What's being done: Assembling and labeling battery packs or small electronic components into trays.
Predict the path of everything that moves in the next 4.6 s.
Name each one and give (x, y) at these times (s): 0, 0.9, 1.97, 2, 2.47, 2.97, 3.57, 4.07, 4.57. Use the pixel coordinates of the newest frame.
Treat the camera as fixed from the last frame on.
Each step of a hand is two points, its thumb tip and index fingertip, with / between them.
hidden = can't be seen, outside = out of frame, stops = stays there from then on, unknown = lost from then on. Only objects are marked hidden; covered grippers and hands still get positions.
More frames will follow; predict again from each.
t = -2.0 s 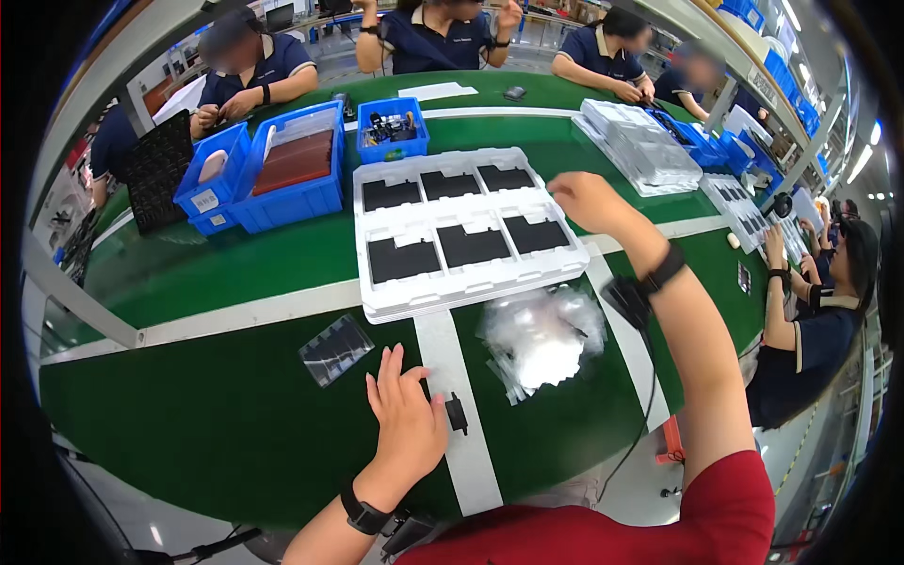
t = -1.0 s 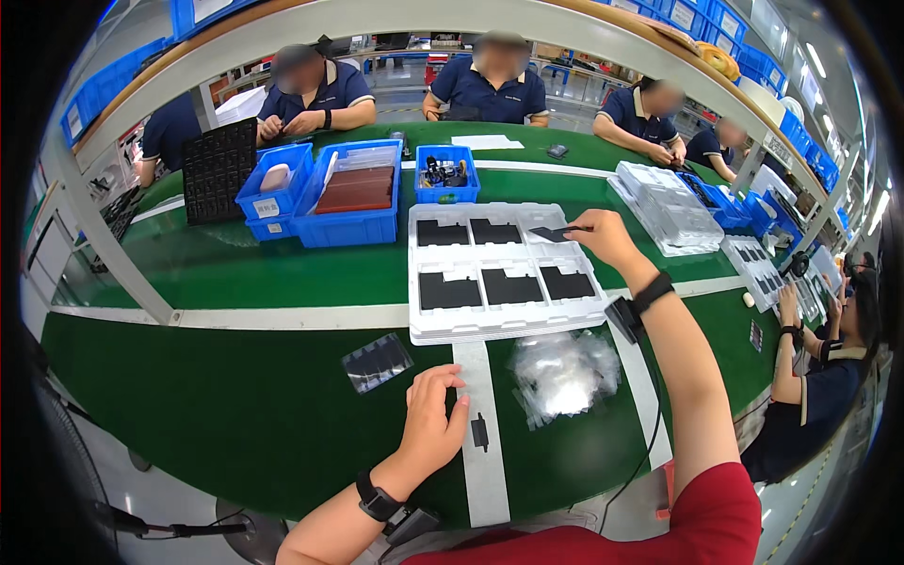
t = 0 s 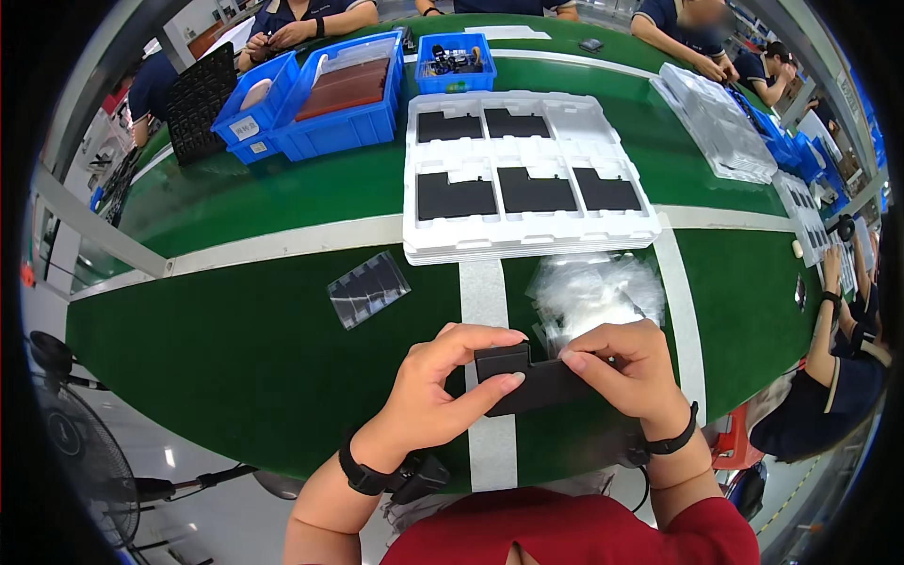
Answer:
black L-shaped battery pack: (534, 383) (537, 397) (539, 391) (539, 390) (536, 390) (534, 402) (534, 391) (550, 403) (543, 394)
left hand: (508, 383)/(515, 340) (469, 365)/(533, 356) (466, 348)/(529, 326) (466, 342)/(530, 320) (507, 397)/(522, 342) (484, 377)/(523, 357) (503, 394)/(496, 295) (514, 400)/(499, 320) (470, 392)/(468, 371)
right hand: (569, 357)/(568, 355) (575, 365)/(568, 370) (576, 359)/(565, 363) (579, 358)/(567, 362) (576, 359)/(567, 363) (574, 367)/(564, 373) (578, 366)/(561, 344) (642, 378)/(531, 369) (565, 442)/(542, 376)

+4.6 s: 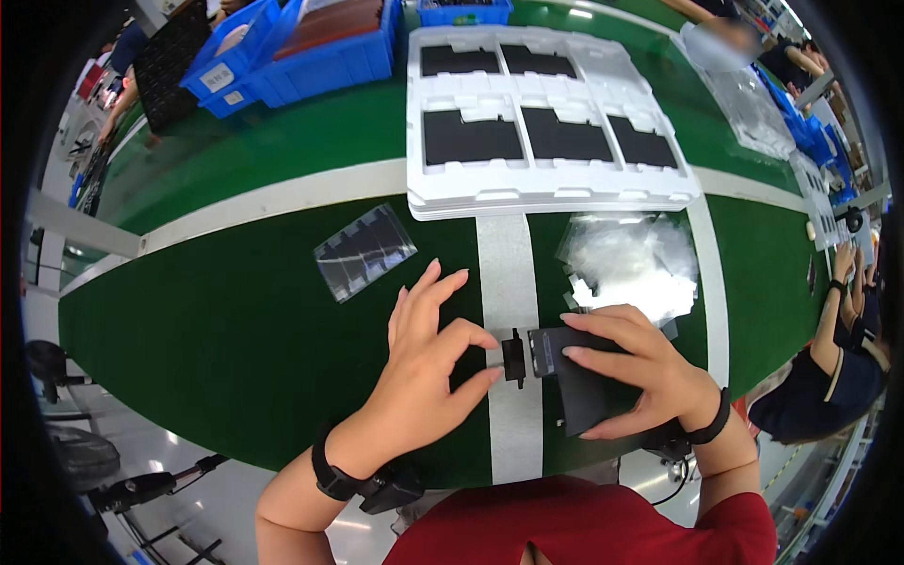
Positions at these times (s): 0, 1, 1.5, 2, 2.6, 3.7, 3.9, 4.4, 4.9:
black L-shaped battery pack: (583, 381) (567, 391) (567, 391) (566, 392) (569, 388) (695, 367) (716, 370) (727, 396) (738, 449)
small black adhesive label: (514, 359) (515, 362) (514, 362) (515, 363) (517, 364) hidden hidden hidden (716, 396)
right hand: (597, 430)/(578, 357) (580, 427)/(560, 370) unknown

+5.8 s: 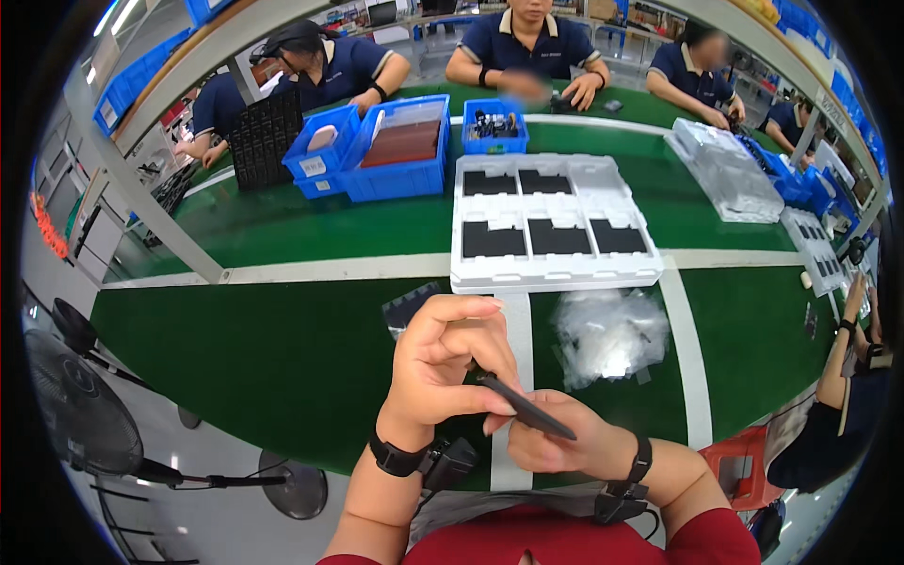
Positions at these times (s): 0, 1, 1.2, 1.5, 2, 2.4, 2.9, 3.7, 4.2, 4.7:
black L-shaped battery pack: (527, 408) (535, 393) (543, 403) (531, 431) (539, 406) (522, 360) (538, 371) (541, 374) (541, 375) (534, 379)
small black adhesive label: hidden (522, 351) (523, 360) (498, 390) (533, 371) hidden hidden hidden hidden (504, 339)
left hand: (510, 414)/(489, 294) (501, 364)/(547, 325) (455, 334)/(552, 334) (431, 326)/(520, 377) (538, 495)/(560, 323) (552, 427)/(521, 292) (559, 423)/(533, 303) (552, 426)/(552, 307) (555, 436)/(541, 305) (552, 433)/(522, 295)
right hand: (527, 391)/(490, 422) (560, 365)/(549, 366) (559, 367)/(542, 371) (543, 387)/(521, 383) (559, 372)/(532, 358) (572, 340)/(571, 328) (561, 361)/(567, 359) (563, 370)/(571, 365) (579, 333)/(588, 333) (557, 351)/(542, 360)

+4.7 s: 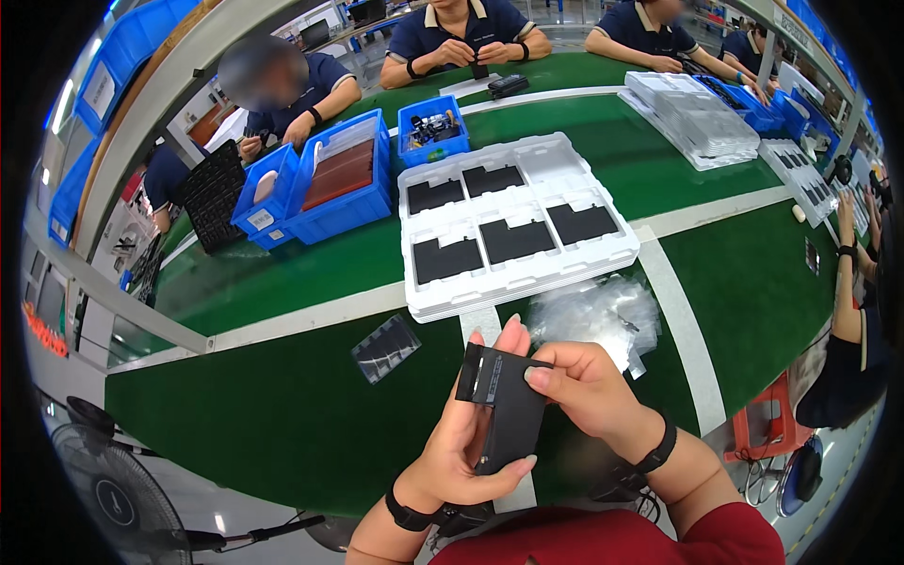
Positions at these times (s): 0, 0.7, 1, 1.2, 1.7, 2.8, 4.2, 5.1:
black L-shaped battery pack: (510, 411) (518, 399) (499, 422) (502, 419) (525, 460) (503, 393) (550, 168) (551, 168)
small black adhesive label: (470, 373) (470, 395) (469, 403) hidden hidden hidden hidden hidden
left hand: (537, 465)/(479, 324) (535, 466)/(488, 329) (447, 370)/(505, 371) (465, 377)/(504, 363) (494, 467)/(475, 376) (486, 393)/(490, 342) (522, 388)/(520, 385) (446, 319)/(418, 291)
right hand: (533, 374)/(520, 383) (540, 373)/(541, 379) (519, 401)/(515, 392) (519, 404)/(519, 396) (519, 420)/(500, 443) (548, 373)/(541, 373) (552, 178)/(559, 177) (664, 220)/(652, 217)

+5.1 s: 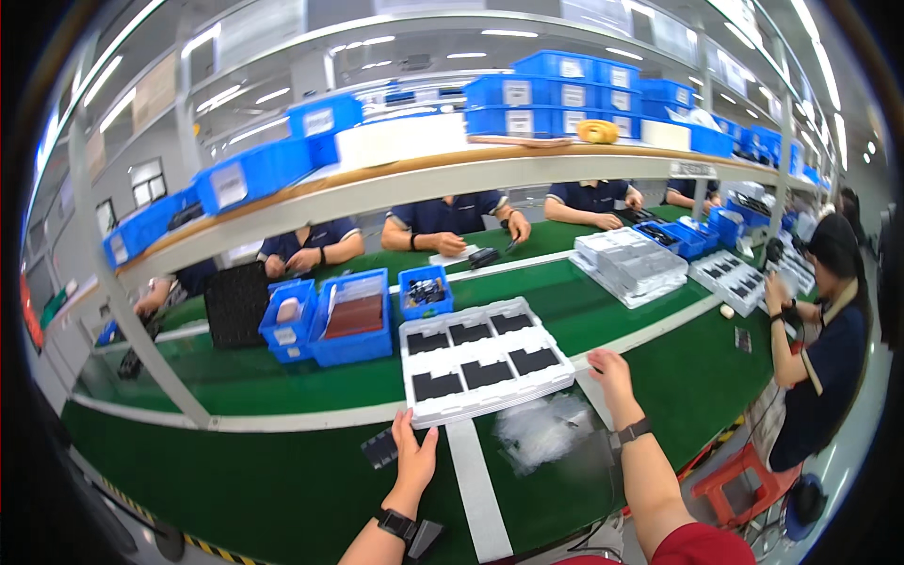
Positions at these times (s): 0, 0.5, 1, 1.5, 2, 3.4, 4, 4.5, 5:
right hand: (599, 351)/(591, 351) (552, 375)/(554, 359) (557, 377)/(558, 360) (562, 381)/(564, 362) (563, 384)/(565, 362) unknown

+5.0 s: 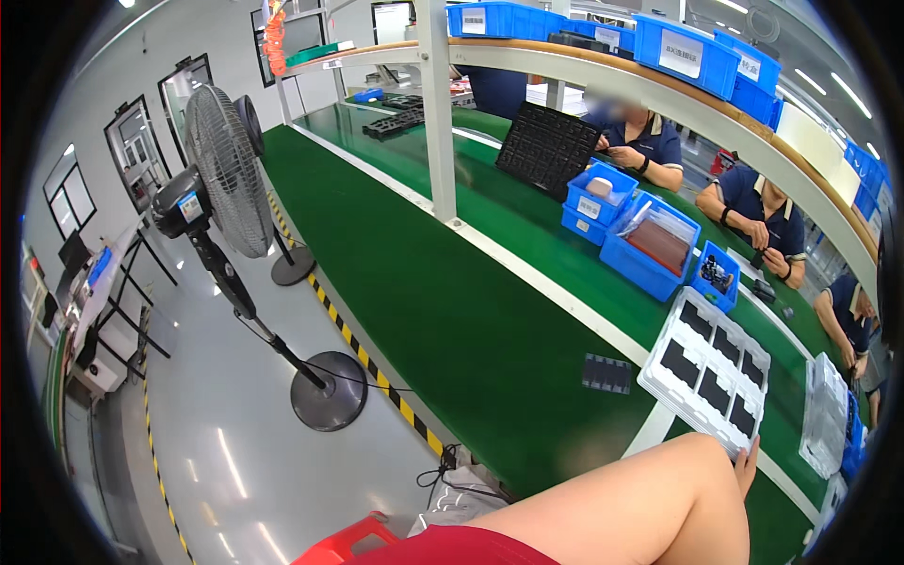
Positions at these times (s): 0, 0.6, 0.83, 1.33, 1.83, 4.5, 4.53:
right hand: (743, 450)/(754, 435) (741, 448)/(752, 432) (741, 449)/(752, 433) (741, 449)/(752, 432) (742, 448)/(753, 432) outside outside

